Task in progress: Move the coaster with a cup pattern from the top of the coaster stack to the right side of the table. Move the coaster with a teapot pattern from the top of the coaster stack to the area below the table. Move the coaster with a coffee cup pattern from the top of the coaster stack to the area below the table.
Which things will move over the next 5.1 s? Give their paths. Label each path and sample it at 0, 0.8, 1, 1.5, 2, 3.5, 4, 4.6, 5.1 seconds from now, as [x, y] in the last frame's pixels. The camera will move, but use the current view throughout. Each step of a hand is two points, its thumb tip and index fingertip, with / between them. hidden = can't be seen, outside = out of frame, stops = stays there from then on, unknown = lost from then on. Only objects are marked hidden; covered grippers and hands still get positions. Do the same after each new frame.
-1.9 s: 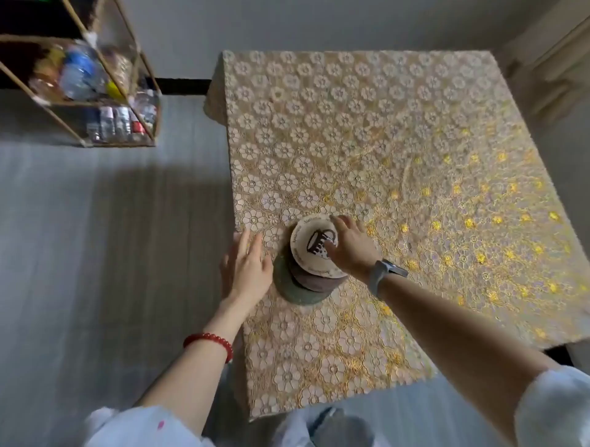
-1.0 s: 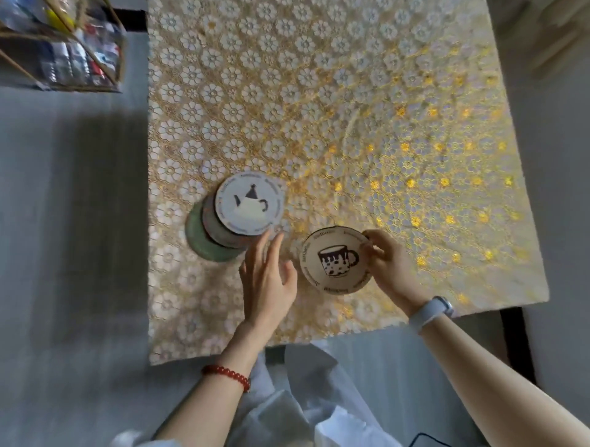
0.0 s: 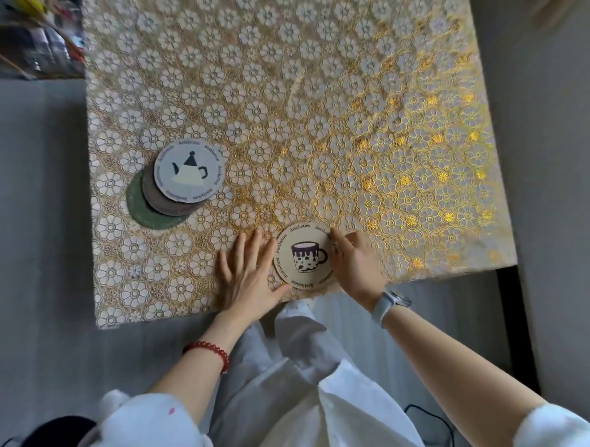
gray coaster with teapot pattern: [190, 170] [190, 170] [191, 171] [174, 170] [80, 212] [134, 104] [131, 102] stops
brown coaster with coffee cup pattern: [170, 192] [170, 192] [170, 192] [170, 192] [170, 192] [170, 192] [170, 192] [170, 192] [178, 183]
left hand: [293, 283]/[274, 233] [196, 221]/[190, 203] [136, 196]/[128, 173] [124, 185]/[122, 159] [70, 193]/[95, 168] [109, 83]/[150, 71] [105, 87]/[147, 68] [106, 88]/[149, 67] [109, 108]/[170, 84]
right hand: [334, 249]/[332, 229] [249, 208]/[247, 184] [205, 181]/[220, 169] [192, 181]/[199, 177] [99, 238]/[96, 221] [125, 127]/[145, 126] [122, 123]/[148, 127] [111, 129]/[142, 132] [145, 167]/[177, 179]

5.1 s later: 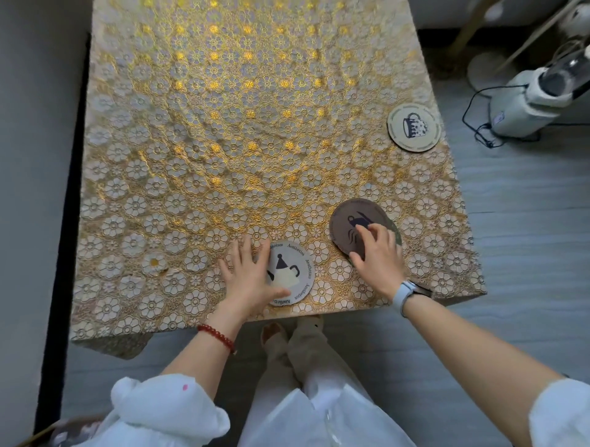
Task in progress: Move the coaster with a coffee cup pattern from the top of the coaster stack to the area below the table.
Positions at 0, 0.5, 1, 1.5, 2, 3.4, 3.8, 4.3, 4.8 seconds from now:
brown coaster with coffee cup pattern: [360, 228] [358, 227] [354, 212] [254, 212] outside [129, 136] [134, 142] [131, 138] [127, 137]
left hand: [293, 289]/[267, 234] [314, 296]/[299, 237] [308, 281]/[292, 222] [201, 230]/[187, 204] outside [99, 97]/[127, 88] [114, 111]/[151, 99] [111, 125]/[153, 111] [104, 125]/[148, 110]
right hand: [352, 250]/[361, 223] [351, 241]/[367, 216] [352, 215]/[373, 173] [262, 196]/[252, 181] outside [125, 150]/[144, 151] [135, 155]/[166, 159] [130, 147]/[162, 142] [126, 146]/[158, 140]

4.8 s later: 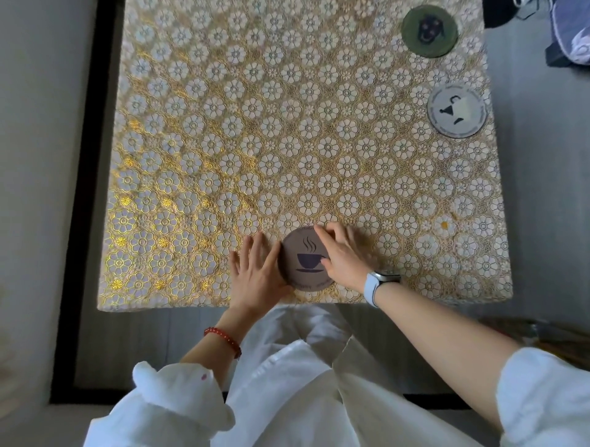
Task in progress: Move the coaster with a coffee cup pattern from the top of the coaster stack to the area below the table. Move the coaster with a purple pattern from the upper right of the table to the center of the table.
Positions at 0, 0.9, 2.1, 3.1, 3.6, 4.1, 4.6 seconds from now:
green coaster with purple pattern: [430, 30] [430, 30] [430, 30] [430, 30] [430, 30] [432, 20] [304, 22]
left hand: [292, 285]/[276, 236] [272, 267]/[260, 231] outside outside outside [365, 3]/outside outside
right hand: [322, 257]/[316, 223] [330, 247]/[321, 225] outside/[8, 140] outside/[158, 1] [337, 24]/[360, 26] [419, 31]/[435, 45] [316, 28]/[333, 25]

